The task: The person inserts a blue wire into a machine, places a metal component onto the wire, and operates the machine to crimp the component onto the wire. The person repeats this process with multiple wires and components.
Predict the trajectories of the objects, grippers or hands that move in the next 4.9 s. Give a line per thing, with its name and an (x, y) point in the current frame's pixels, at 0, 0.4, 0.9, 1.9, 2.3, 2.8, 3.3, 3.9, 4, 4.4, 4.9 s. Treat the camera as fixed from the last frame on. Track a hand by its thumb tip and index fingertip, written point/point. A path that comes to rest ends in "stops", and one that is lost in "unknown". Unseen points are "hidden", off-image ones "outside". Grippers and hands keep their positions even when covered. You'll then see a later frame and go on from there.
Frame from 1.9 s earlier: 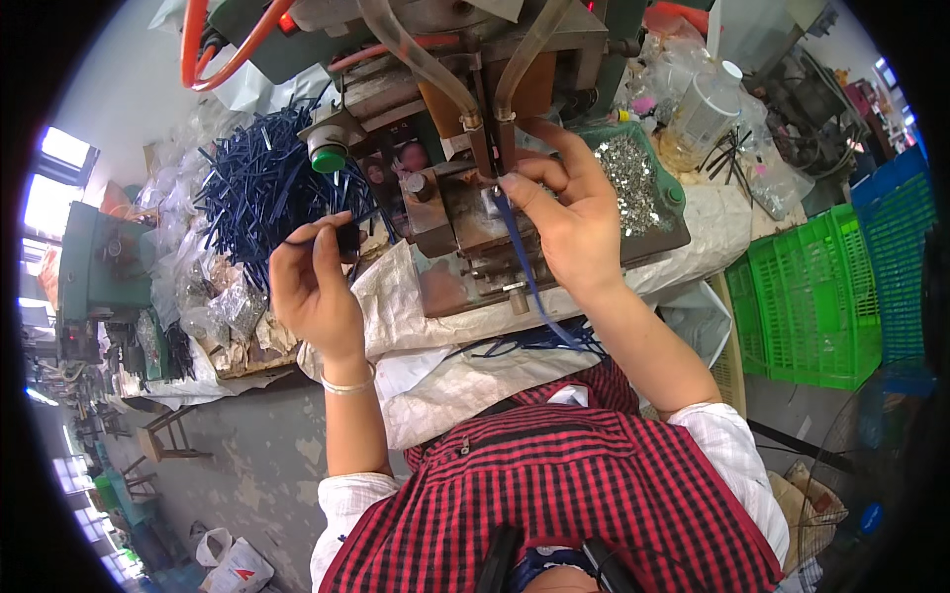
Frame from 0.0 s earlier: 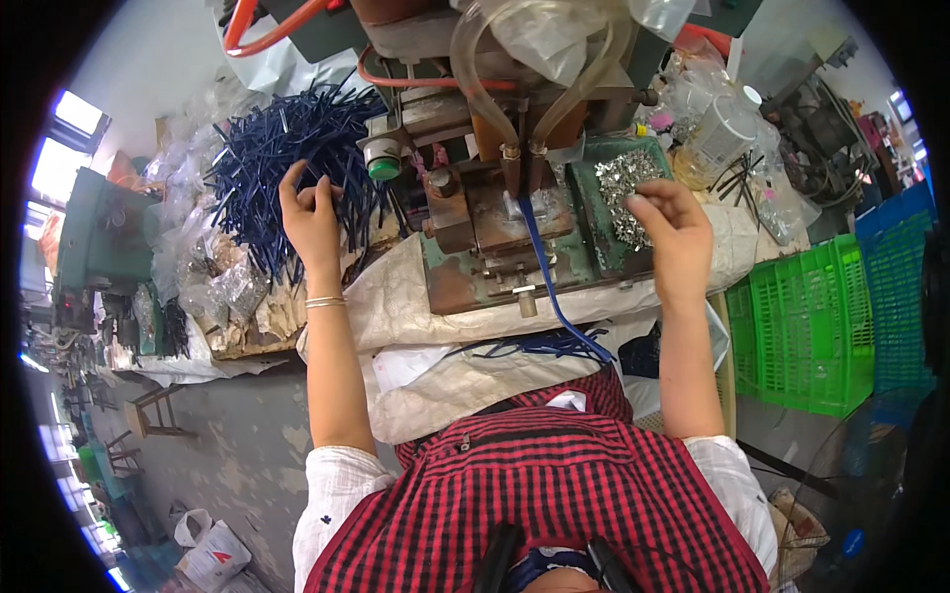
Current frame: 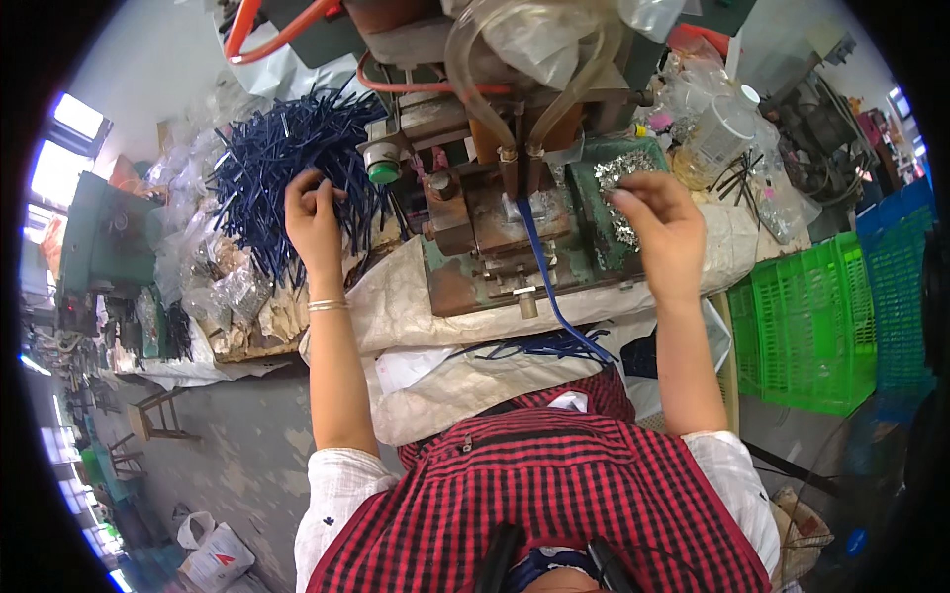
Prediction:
blue wire strip: hidden (339, 222) (551, 288) (549, 275) (549, 275) hidden hidden hidden hidden hidden hidden
blue wire strip: hidden hidden hidden hidden hidden (460, 295) (545, 295) (546, 278) (546, 278) (546, 278) (543, 268)
left hand: (329, 183)/(325, 173) (302, 216)/(322, 213) (552, 265)/(552, 264) (367, 188)/(375, 174) (356, 188)/(356, 189) (482, 283)/(467, 275) (547, 279)/(543, 276) (360, 219)/(345, 223) (370, 224)/(358, 226) (353, 202)/(353, 192) (380, 239)/(370, 234)
right hand: (620, 193)/(622, 181) (530, 183)/(536, 139) (633, 210)/(643, 192) (658, 190)/(657, 179) (567, 189)/(578, 160) (539, 205)/(559, 146) (610, 207)/(616, 192) (627, 180)/(629, 174) (646, 193)/(648, 186) (578, 190)/(583, 166) (534, 182)/(549, 145)

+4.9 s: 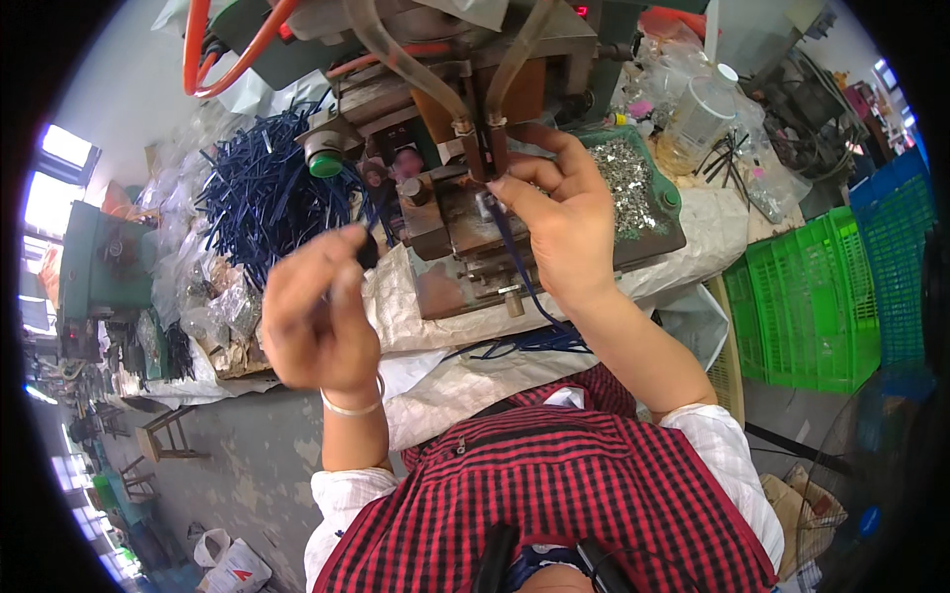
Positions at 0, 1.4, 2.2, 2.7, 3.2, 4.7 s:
blue wire strip: (356, 249) (522, 279) (522, 279) hidden hidden hidden
blue wire strip: hidden hidden (303, 236) (289, 177) (490, 283) (545, 277)
left hand: (351, 256)/(341, 252) (360, 209)/(352, 207) (296, 228)/(310, 225) (325, 167)/(318, 171) (499, 268)/(490, 260) (330, 256)/(322, 256)
right hand: (503, 183)/(516, 143) (609, 187)/(617, 170) (562, 172)/(559, 158) (492, 187)/(488, 137) (606, 194)/(609, 169) (623, 206)/(623, 193)

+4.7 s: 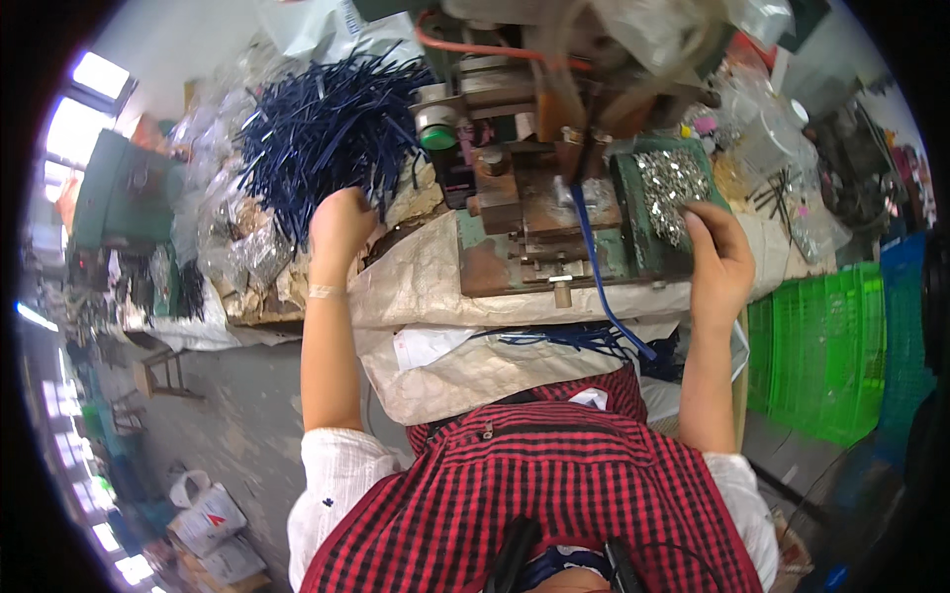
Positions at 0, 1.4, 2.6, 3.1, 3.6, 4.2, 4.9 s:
blue wire strip: hidden hidden (396, 186) (586, 277) (582, 271) stops
left hand: (369, 213)/(361, 211) (564, 297)/(577, 292) (414, 186)/(408, 192) (591, 277)/(593, 272) (517, 279)/(527, 268) (377, 172)/(380, 163) (426, 189)/(405, 185)
right hand: (685, 218)/(686, 205) (668, 180)/(670, 165) (591, 176)/(611, 141) (659, 198)/(665, 174) (649, 177)/(657, 163) (701, 228)/(705, 221) (586, 170)/(603, 135)

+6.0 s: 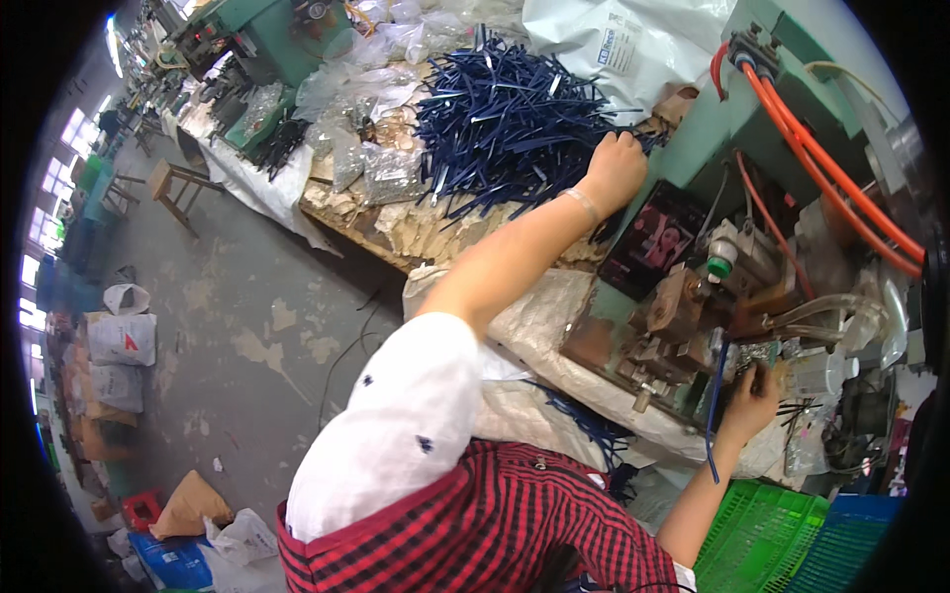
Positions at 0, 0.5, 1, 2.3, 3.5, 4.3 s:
left hand: (634, 169)/(632, 164) (558, 212)/(570, 207) (572, 232)/(586, 229) (675, 385)/(699, 386) (562, 201)/(565, 192) (690, 424)/(712, 416)
right hand: (753, 369)/(759, 365) (747, 415)/(753, 407) (727, 334)/(746, 318) (730, 333)/(736, 327) (728, 333)/(750, 318) (731, 374)/(742, 368)

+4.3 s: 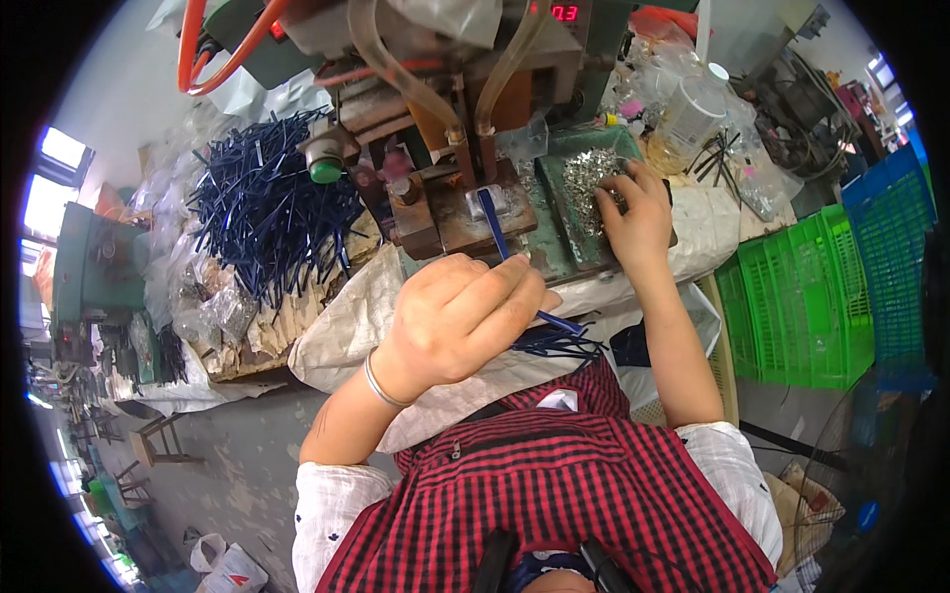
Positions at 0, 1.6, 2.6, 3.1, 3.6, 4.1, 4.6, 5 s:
blue wire strip: hidden (294, 226) (513, 278) (513, 278) (513, 278) hidden hidden hidden
blue wire strip: hidden hidden hidden hidden hidden (484, 310) (279, 198) (498, 289)
left hand: (539, 298)/(536, 280) (299, 225)/(308, 226) (369, 307)/(375, 301) (333, 223)/(332, 218) (336, 233)/(342, 236) (492, 298)/(479, 286) (299, 175)/(296, 172) (512, 266)/(511, 260)
right hand: (601, 194)/(606, 179) (494, 185)/(492, 142) (588, 176)/(594, 169) (633, 198)/(633, 186) (509, 183)/(520, 149) (498, 205)/(510, 145) (476, 195)/(487, 166) (574, 181)/(575, 154)

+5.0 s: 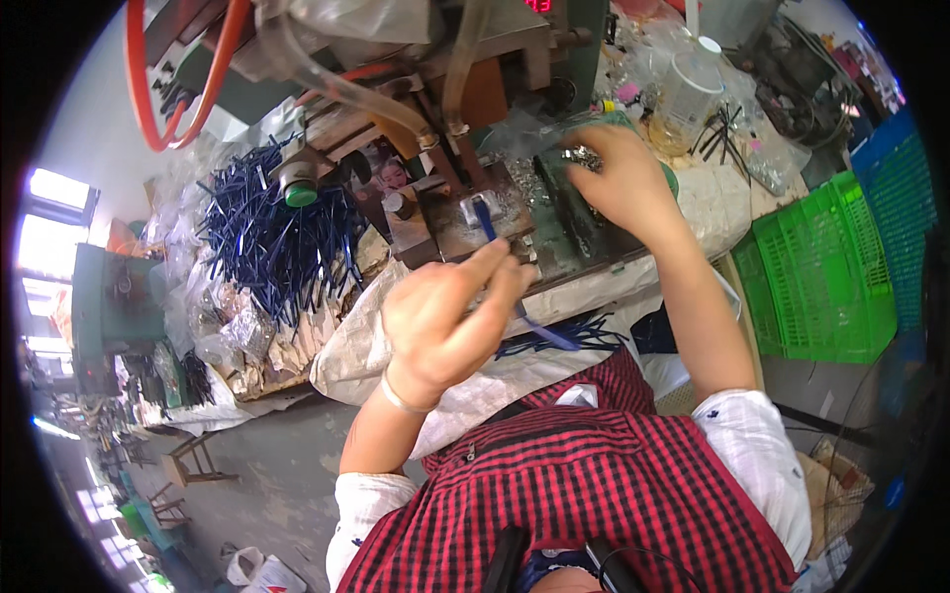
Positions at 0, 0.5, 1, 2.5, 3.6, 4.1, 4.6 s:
blue wire strip: (508, 289) (539, 276) (607, 217) hidden hidden hidden hidden
blue wire strip: hidden hidden hidden hidden hidden (307, 255) (521, 285)
left hand: (509, 271)/(505, 267) (512, 292)/(511, 280) (375, 222)/(367, 225) (522, 282)/(521, 281) (314, 274)/(309, 273) (321, 248)/(317, 250) (529, 281)/(518, 282)
right hand: (570, 175)/(569, 147) (587, 172)/(583, 156) (613, 146)/(611, 134) (611, 183)/(616, 172) (631, 205)/(622, 191) (495, 185)/(492, 144) (596, 176)/(595, 155)

